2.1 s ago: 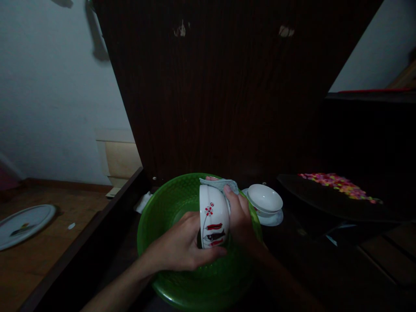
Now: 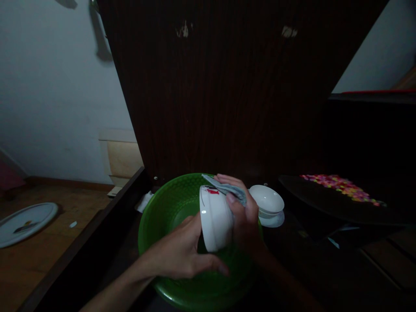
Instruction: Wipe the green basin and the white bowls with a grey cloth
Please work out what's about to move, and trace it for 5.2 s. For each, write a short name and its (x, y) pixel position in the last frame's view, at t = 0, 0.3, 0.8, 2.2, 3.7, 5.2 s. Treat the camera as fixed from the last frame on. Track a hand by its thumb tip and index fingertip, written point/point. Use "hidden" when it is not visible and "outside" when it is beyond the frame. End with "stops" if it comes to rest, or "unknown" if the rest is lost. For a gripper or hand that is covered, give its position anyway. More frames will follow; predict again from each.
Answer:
white bowl with fish pattern: (216, 218) (215, 216) (210, 237) (216, 228) hidden (206, 193)
grey cloth: (226, 189) (219, 184) (210, 205) (216, 199) (206, 206) (224, 199)
left hand: (232, 273)/(228, 218) (225, 245)/(220, 239) (214, 224)/(215, 214) (214, 213)/(225, 209) (175, 184)/(207, 187) (208, 221)/(212, 205)
right hand: (227, 194)/(217, 182) (221, 186)/(212, 198) (218, 219)/(196, 211) (225, 205)/(202, 197) (202, 234)/(181, 213) (221, 182)/(213, 187)

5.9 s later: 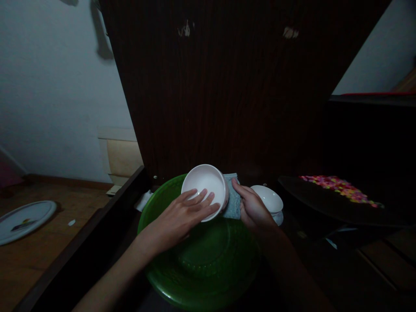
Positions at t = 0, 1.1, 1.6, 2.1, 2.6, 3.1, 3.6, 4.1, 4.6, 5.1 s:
white bowl with fish pattern: (204, 192) (202, 199) (196, 198) (189, 200) (186, 211) (185, 212) stops
grey cloth: (231, 197) (229, 205) (223, 197) (228, 205) (264, 203) (290, 204) (303, 228) (288, 220) (283, 215) (294, 211)
left hand: (182, 222)/(220, 206) (191, 198)/(195, 179) (184, 194)/(192, 181) (180, 193)/(185, 188) (180, 197)/(181, 194) unknown
right hand: (228, 179)/(224, 185) (218, 182)/(211, 191) (219, 188)/(212, 189) (232, 191)/(229, 192) (271, 194)/(271, 192) (299, 202)/(295, 193) (289, 199)/(291, 206) (277, 201)/(279, 205) (270, 195)/(272, 192) (285, 190)/(289, 194)

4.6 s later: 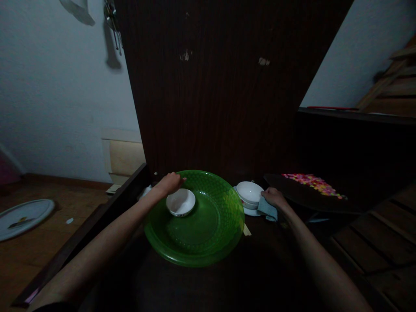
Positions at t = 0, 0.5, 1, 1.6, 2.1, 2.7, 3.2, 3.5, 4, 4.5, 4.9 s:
grey cloth: (267, 207) (274, 202) (248, 200) (217, 194) (217, 178) (207, 178) (204, 179) (198, 181) (192, 184) (195, 199) (192, 192)
white bowl with fish pattern: (250, 192) (254, 186) (217, 179) (188, 172) (187, 170) (202, 173) (205, 174) (207, 177) (201, 180) (201, 182) (199, 178)
left hand: (185, 186)/(183, 180) (185, 184)/(186, 180) (199, 174)/(205, 179) (176, 172)/(183, 172) (179, 175)/(182, 173) (204, 184)/(204, 172) (205, 188)/(203, 175) (192, 170)/(201, 176) (189, 166)/(199, 180) (191, 170)/(195, 175) (190, 169)/(194, 175)
right hand: (257, 190)/(259, 188) (267, 184)/(270, 187) (232, 178)/(235, 179) (214, 189)/(215, 179) (221, 170)/(220, 169) (210, 171)/(206, 169) (203, 177)/(194, 175) (189, 191)/(183, 184) (198, 208)/(183, 205) (216, 210)/(197, 215) (191, 213)/(181, 197)

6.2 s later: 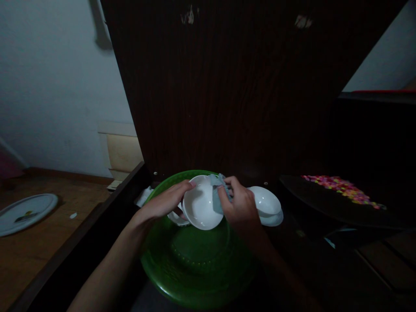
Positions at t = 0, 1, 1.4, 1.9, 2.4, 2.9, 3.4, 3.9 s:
grey cloth: (220, 192) (208, 219) (210, 225) (200, 200) (197, 204) (211, 215) (217, 193) (202, 219)
white bowl with fish pattern: (204, 203) (221, 219) (220, 221) (211, 196) (206, 196) (201, 205) (205, 207) (207, 215)
left hand: (196, 183)/(198, 192) (208, 192)/(218, 193) (207, 193)/(214, 198) (193, 178)/(202, 184) (197, 176)/(200, 190) (195, 183)/(194, 198) (199, 185)/(198, 199) (205, 193)/(205, 202)
right hand: (220, 185)/(219, 187) (208, 219)/(201, 223) (207, 243)/(211, 251) (198, 218)/(188, 205) (201, 221)/(195, 229) (229, 206)/(231, 217) (222, 188)/(219, 193) (202, 224)/(194, 218)

